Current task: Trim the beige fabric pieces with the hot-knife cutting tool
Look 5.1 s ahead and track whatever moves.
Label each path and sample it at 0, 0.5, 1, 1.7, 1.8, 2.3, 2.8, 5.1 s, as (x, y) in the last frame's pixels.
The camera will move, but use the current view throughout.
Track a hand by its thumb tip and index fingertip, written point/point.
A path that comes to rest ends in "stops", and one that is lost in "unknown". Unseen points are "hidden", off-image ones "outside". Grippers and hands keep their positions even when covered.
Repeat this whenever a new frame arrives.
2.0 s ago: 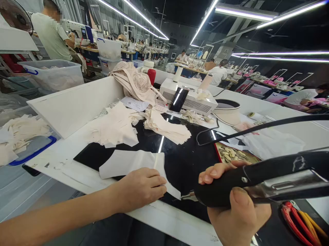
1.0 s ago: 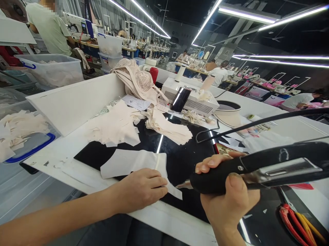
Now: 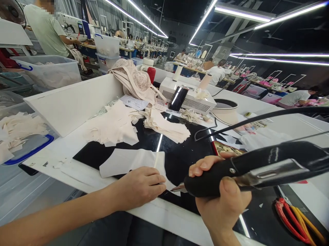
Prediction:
black hot-knife cutter: (252, 170) (246, 167) (260, 175) (250, 151) (251, 149) (239, 148) (229, 146) hidden
beige fabric piece: (137, 163) (137, 162) (137, 162) (157, 171) (158, 170) (141, 178) (140, 178) (147, 174)
left hand: (162, 186)/(165, 190) (163, 186)/(170, 188) (161, 186)/(165, 190) (155, 184)/(156, 189) (156, 185)/(156, 192) (164, 183)/(172, 176) (163, 182)/(169, 174) (152, 156)/(157, 158)
right hand: (219, 171)/(223, 157) (212, 166)/(217, 156) (225, 174)/(228, 160) (225, 150)/(228, 142) (225, 147)/(227, 140) (216, 149)/(217, 147) (206, 149)/(208, 144) unknown

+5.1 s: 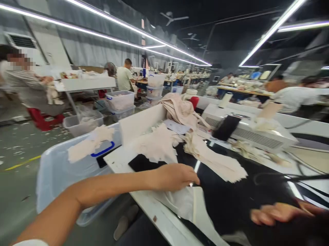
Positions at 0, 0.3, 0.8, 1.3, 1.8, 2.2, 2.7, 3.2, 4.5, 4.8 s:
black hot-knife cutter: hidden outside outside outside (291, 181) (271, 173) (284, 183) (285, 184) (292, 195) (288, 196)
beige fabric piece: (186, 204) (190, 208) (188, 211) (188, 214) (188, 215) (187, 212) (187, 214) (186, 212) (187, 216) (186, 217)
left hand: (193, 184)/(200, 189) (199, 186)/(204, 192) (195, 193)/(198, 200) (188, 191)/(192, 200) (188, 193)/(197, 199) (191, 194)/(197, 200) (189, 193)/(196, 200) (187, 192)/(195, 199) (195, 209)/(195, 212) (192, 208)/(195, 212)

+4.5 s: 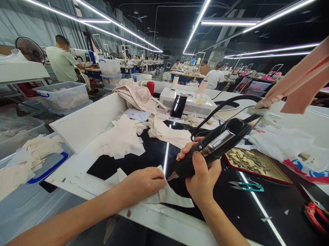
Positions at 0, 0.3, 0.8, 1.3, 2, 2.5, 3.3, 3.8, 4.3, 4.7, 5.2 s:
black hot-knife cutter: (213, 147) (212, 149) (231, 156) (276, 179) (277, 178) (248, 170) (224, 158) (253, 144) (295, 152) stops
beige fabric piece: (158, 195) (158, 195) (158, 195) (150, 180) (149, 181) (148, 180) (146, 181) (123, 182) (161, 169) (172, 132) (173, 126)
left hand: (163, 185)/(165, 187) (162, 185)/(165, 187) (162, 185)/(164, 187) (171, 194)/(172, 198) (165, 198)/(173, 201) (163, 197)/(172, 201) (165, 198)/(171, 202) (165, 188)/(163, 185) (173, 137)/(172, 138) (174, 118)/(176, 118) (164, 115)/(162, 115)
right hand: (192, 150)/(197, 142) (191, 151)/(196, 144) (201, 156)/(206, 147) (225, 176)/(229, 163) (224, 172)/(226, 160) (208, 165)/(213, 156) (195, 157)/(199, 150) (232, 168)/(256, 156) (159, 172)/(154, 167) (174, 134)/(178, 133) (184, 122)/(185, 123)

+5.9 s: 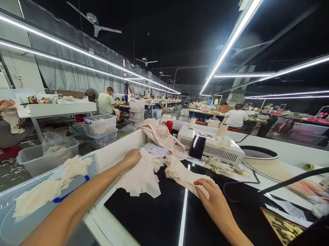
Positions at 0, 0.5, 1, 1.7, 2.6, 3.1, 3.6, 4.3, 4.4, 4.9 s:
beige fabric piece: (138, 174) (140, 173) (151, 222) (151, 233) (178, 223) (181, 223) (180, 223) (176, 222) (176, 222) (179, 224)
left hand: (144, 155)/(142, 152) (145, 154)/(143, 156) (158, 196)/(155, 205) unknown
right hand: (197, 187)/(194, 186) (175, 195)/(174, 193) (165, 210)/(165, 219) outside (218, 222)/(197, 205) (228, 242)/(201, 220) unknown

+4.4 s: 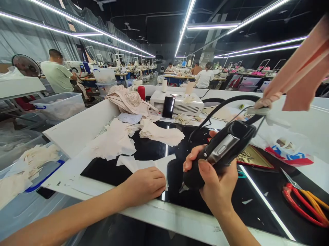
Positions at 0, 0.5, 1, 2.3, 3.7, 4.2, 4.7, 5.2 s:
black hot-knife cutter: (220, 153) (196, 152) (192, 154) (185, 153) (186, 153) (184, 154) (220, 142) (216, 132)
beige fabric piece: (149, 166) (151, 166) (150, 167) (149, 167) (148, 168) (149, 168) (150, 177) (147, 185)
left hand: (166, 186)/(164, 190) (165, 186)/(166, 190) (167, 185)/(164, 187) (160, 186)/(167, 193) (161, 189)/(167, 194) (159, 187)/(168, 189) (152, 198)/(162, 203) (170, 175)/(178, 176)
right hand: (196, 157)/(207, 145) (186, 156)/(201, 137) (185, 158)/(200, 138) (185, 158)/(198, 142) (185, 155)/(198, 140) (184, 157)/(197, 142) (201, 148)/(214, 140) (200, 137)/(209, 135)

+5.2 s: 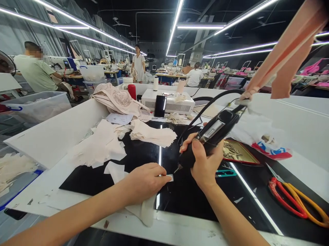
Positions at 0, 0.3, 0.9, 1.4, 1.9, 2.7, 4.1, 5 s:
black hot-knife cutter: (209, 137) (209, 137) (207, 140) (207, 140) (208, 139) (207, 140) (206, 143) (195, 140)
left hand: (162, 180)/(170, 180) (164, 179)/(170, 180) (162, 179)/(169, 181) (162, 180)/(167, 181) (161, 179)/(166, 180) (162, 180)/(168, 181) (154, 181)/(160, 184) (154, 180)/(159, 186)
right hand: (192, 139)/(201, 136) (192, 139)/(200, 135) (189, 142)/(199, 138) (190, 142)/(200, 138) (189, 141)/(200, 136) (188, 142)/(198, 138) (187, 145)/(198, 138) (176, 143)/(190, 131)

